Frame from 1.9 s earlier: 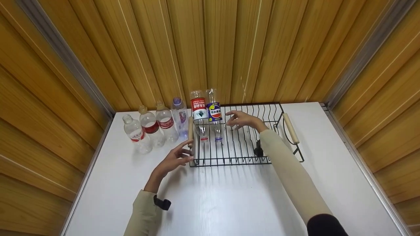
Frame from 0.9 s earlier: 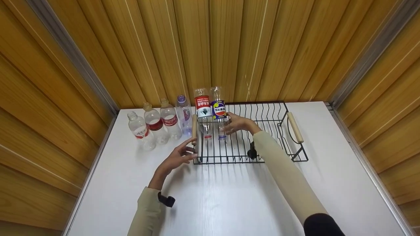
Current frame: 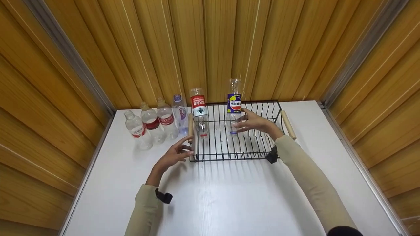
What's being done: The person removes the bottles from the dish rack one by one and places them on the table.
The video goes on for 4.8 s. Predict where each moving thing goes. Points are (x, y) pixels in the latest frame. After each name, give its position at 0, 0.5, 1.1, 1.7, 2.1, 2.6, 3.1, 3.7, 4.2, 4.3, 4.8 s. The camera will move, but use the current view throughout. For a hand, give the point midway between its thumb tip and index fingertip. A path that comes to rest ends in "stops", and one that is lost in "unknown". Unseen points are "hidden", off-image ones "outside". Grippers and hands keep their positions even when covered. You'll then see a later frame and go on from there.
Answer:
clear Pepsi bottle with blue and yellow label: (234, 106) (245, 107) (237, 108) (231, 120) (231, 129) (232, 132) (230, 134) (231, 139) (231, 141) (231, 142) (219, 140)
left hand: (196, 146) (196, 146) (196, 146) (196, 146) (196, 146) (196, 146) (195, 137) (212, 147) (217, 149) (216, 150) (204, 149)
right hand: (239, 120) (253, 122) (255, 120) (254, 123) (254, 126) (256, 128) (255, 130) (256, 132) (256, 134) (257, 134) (278, 127)

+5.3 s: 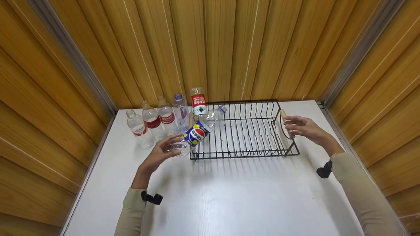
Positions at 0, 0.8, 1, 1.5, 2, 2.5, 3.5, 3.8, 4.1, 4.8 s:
clear Pepsi bottle with blue and yellow label: (198, 132) (172, 131) (167, 132) (163, 134) (149, 142) (139, 145) (133, 150) (129, 147) (126, 143) (125, 136)
left hand: (185, 145) (173, 146) (173, 146) (168, 146) (162, 151) (149, 155) (141, 159) (137, 157) (134, 153) (133, 147)

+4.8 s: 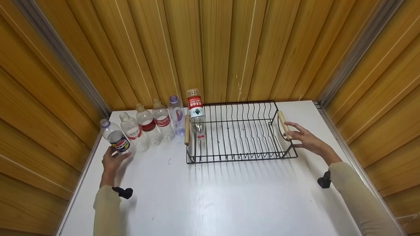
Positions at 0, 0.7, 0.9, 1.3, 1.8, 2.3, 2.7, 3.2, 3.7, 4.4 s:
left hand: (128, 152) (125, 150) (124, 151) (123, 159) (140, 158) (171, 151) (188, 148) (191, 146) stops
right hand: (290, 130) (291, 130) (291, 130) (290, 130) (290, 129) (291, 130) (291, 130) (291, 130) (291, 129) (272, 112)

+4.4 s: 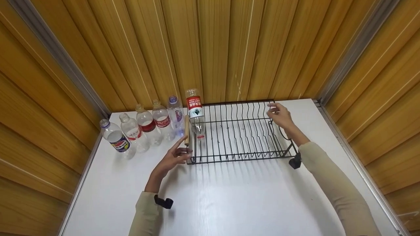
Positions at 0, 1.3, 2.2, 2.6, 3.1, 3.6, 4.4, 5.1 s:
clear water bottle with red and white mountain label: (196, 113) (196, 113) (206, 112) (212, 112) (226, 112) (226, 124) (230, 138) (229, 146)
left hand: (192, 147) (192, 147) (192, 147) (192, 147) (192, 147) (192, 147) (192, 147) (214, 152)
right hand: (271, 111) (205, 123) (208, 124) (218, 122) (235, 122) (245, 126) (249, 136) (248, 141)

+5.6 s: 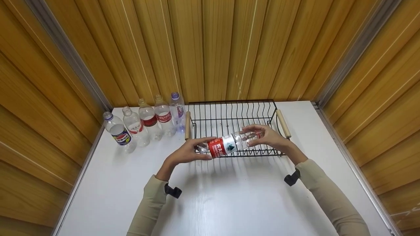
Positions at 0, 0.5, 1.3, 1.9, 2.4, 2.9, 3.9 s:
clear water bottle with red and white mountain label: (229, 144) (220, 137) (194, 132) (181, 132) (168, 132) (153, 137) (142, 142)
left hand: (217, 150) (208, 145) (184, 142) (175, 144) (167, 144) (158, 149) (148, 152)
right hand: (249, 139) (267, 129) (287, 126) (288, 132) stops

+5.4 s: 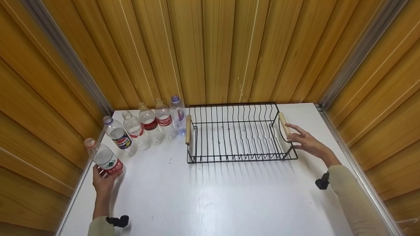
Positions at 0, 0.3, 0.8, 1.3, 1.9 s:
clear water bottle with red and white mountain label: (104, 159) (102, 155) (100, 147) (102, 144) (103, 144)
left hand: (114, 169) (112, 165) (110, 157) stops

